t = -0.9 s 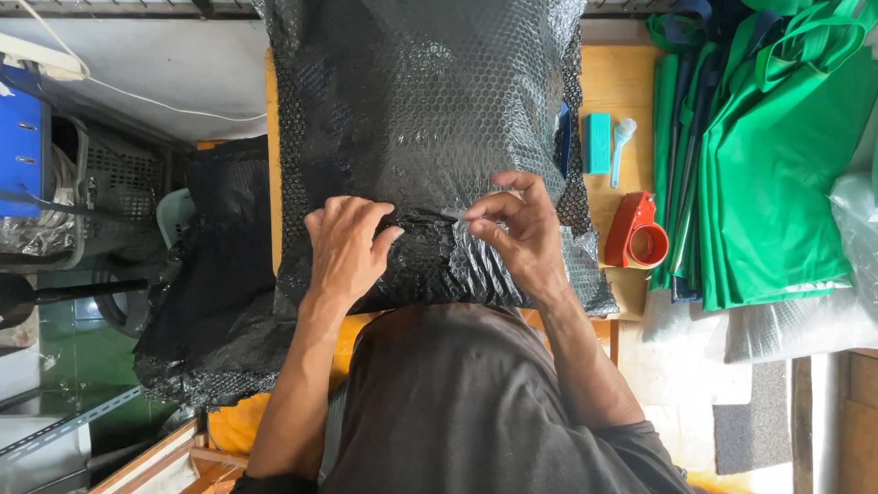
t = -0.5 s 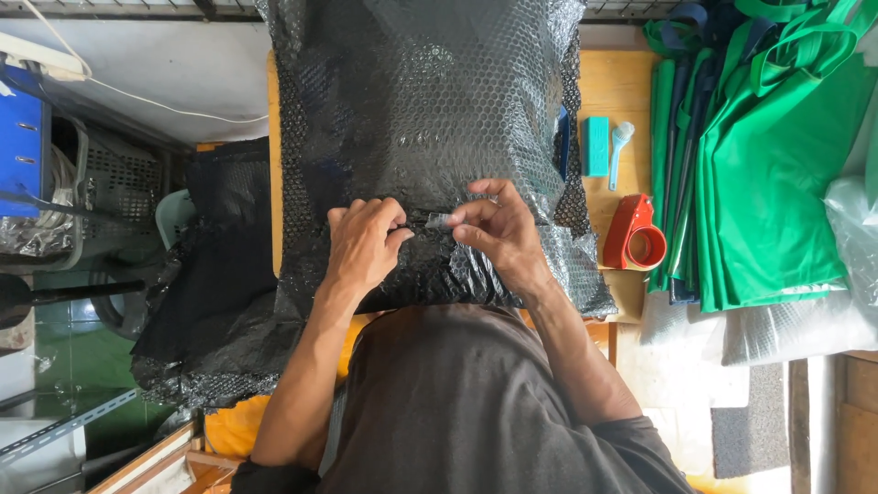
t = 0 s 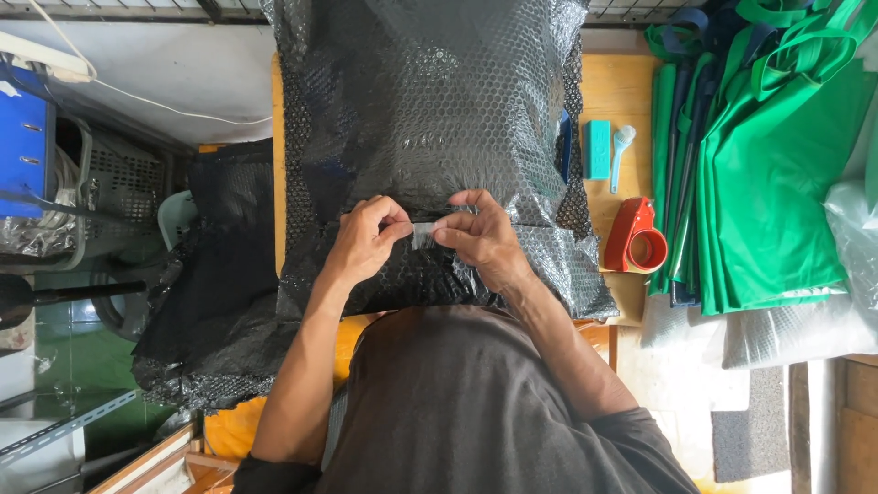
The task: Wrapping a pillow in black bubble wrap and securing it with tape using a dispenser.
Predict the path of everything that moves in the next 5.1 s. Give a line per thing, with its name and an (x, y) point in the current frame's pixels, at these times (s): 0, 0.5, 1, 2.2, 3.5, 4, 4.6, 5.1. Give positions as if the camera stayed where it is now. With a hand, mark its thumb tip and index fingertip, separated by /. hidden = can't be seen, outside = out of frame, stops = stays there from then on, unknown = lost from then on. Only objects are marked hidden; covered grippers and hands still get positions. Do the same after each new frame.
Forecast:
small piece of clear tape: (423, 233) (431, 242) (424, 239) (415, 234) (423, 229) (422, 221) (418, 214) hidden
left hand: (413, 227)/(406, 227) (413, 231)/(407, 232) (413, 231)/(408, 231) (427, 247)/(406, 225) (417, 230)/(397, 207) (418, 218)/(386, 200) (420, 216)/(384, 198) (416, 210)/(385, 196)
right hand: (434, 236)/(452, 199) (435, 257)/(466, 204) (431, 242)/(464, 194) (424, 237)/(449, 213) (427, 227)/(452, 206) (425, 220)/(466, 199) (415, 213)/(458, 193) (412, 235)/(456, 199)

